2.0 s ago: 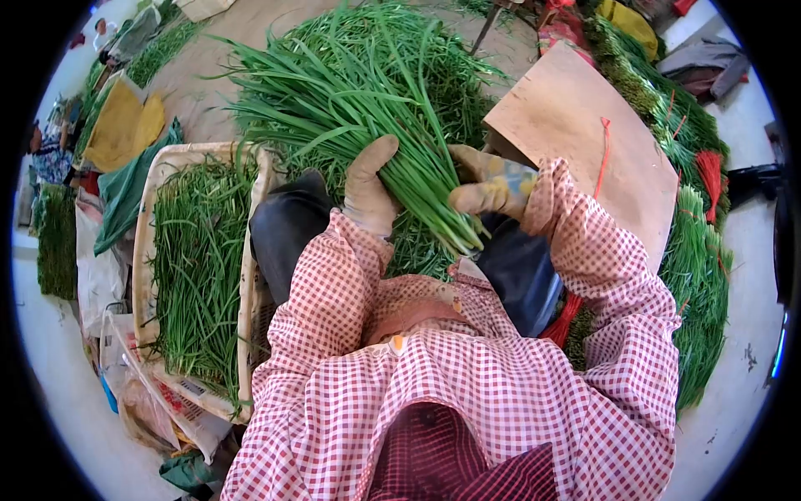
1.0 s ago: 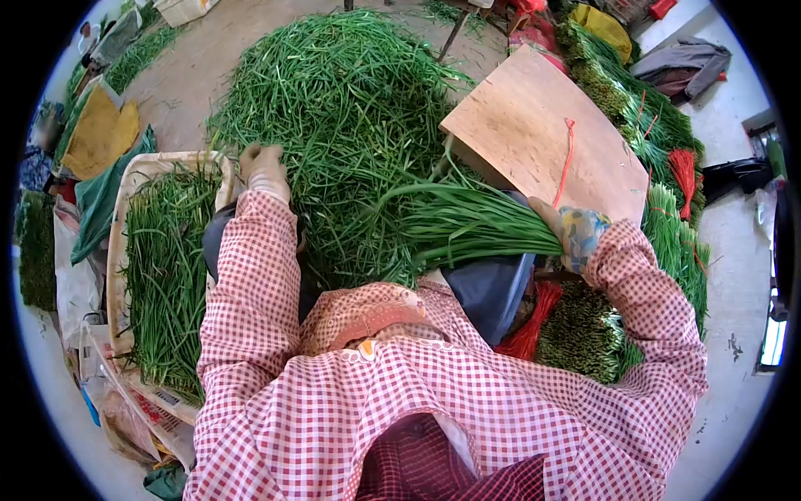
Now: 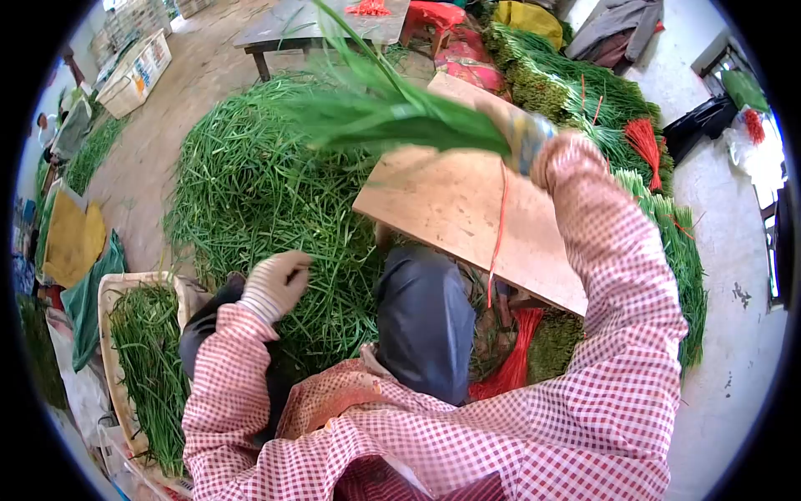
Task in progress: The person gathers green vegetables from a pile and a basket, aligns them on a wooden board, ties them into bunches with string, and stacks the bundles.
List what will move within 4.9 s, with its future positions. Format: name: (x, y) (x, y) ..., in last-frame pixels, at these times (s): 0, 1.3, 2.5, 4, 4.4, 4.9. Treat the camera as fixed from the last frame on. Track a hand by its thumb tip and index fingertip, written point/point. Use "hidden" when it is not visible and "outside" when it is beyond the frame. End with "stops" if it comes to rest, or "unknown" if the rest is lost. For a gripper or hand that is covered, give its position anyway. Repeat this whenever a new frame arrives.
bunch of green chives: (407, 115) (483, 190) (495, 188) hidden hidden hidden
left hand: (303, 274)/(305, 260) (510, 309)/(521, 289) (494, 236)/(471, 216) (255, 438)/(246, 435) (169, 434)/(162, 430) (141, 352)/(120, 349)
right hand: (484, 162)/(480, 132) (540, 257)/(559, 217) (542, 250)/(560, 216) (303, 213)/(287, 182) (179, 328)/(175, 316) (174, 317)/(171, 311)

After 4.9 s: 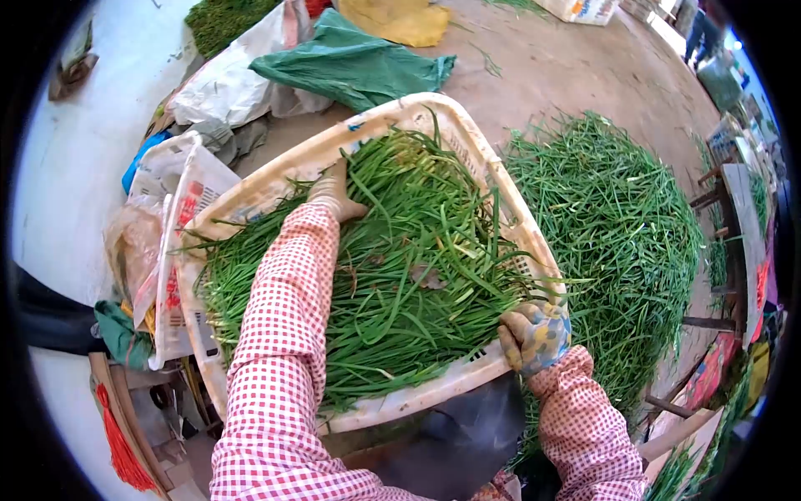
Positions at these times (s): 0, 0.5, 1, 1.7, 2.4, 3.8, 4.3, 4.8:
bunch of green chives: hidden hidden hidden (317, 276) (305, 285) (689, 381) (685, 408) (608, 453)
left hand: (364, 210)/(341, 160) (368, 212)/(354, 174) (371, 211)/(361, 172) (348, 280)/(339, 259) (348, 307)/(353, 292) (569, 467)/(627, 446) (563, 465)/(571, 444) (594, 475)/(619, 437)
right hand: (505, 330)/(509, 318) (506, 332)/(507, 318) (504, 332)/(508, 316) (479, 259)/(472, 253) (357, 354)/(353, 338) (626, 455)/(638, 438) (652, 455)/(655, 450) (598, 490)/(599, 469)

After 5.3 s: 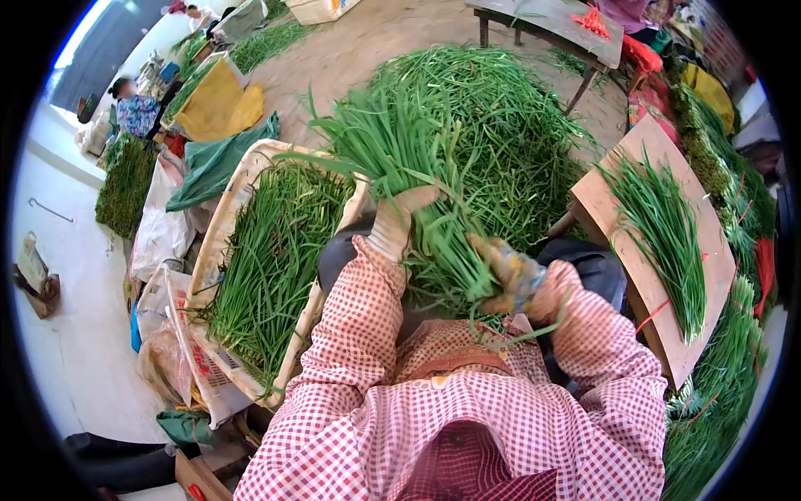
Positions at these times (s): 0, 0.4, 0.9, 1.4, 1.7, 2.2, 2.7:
bunch of green chives: (413, 188) (464, 142) (534, 139) (546, 159) (537, 143) (594, 19) (549, 140)
left hand: (427, 194)/(437, 184) (453, 175)/(478, 172) (513, 266)/(523, 197) (489, 253)/(492, 213) (485, 235)/(478, 204) (461, 268)/(458, 244) (472, 141)/(528, 164)
right hand: (482, 307)/(476, 239) (556, 185)/(572, 121) (510, 129)/(506, 123) (577, 16)/(570, 31) (566, 13)/(573, 21) outside (514, 164)/(514, 130)

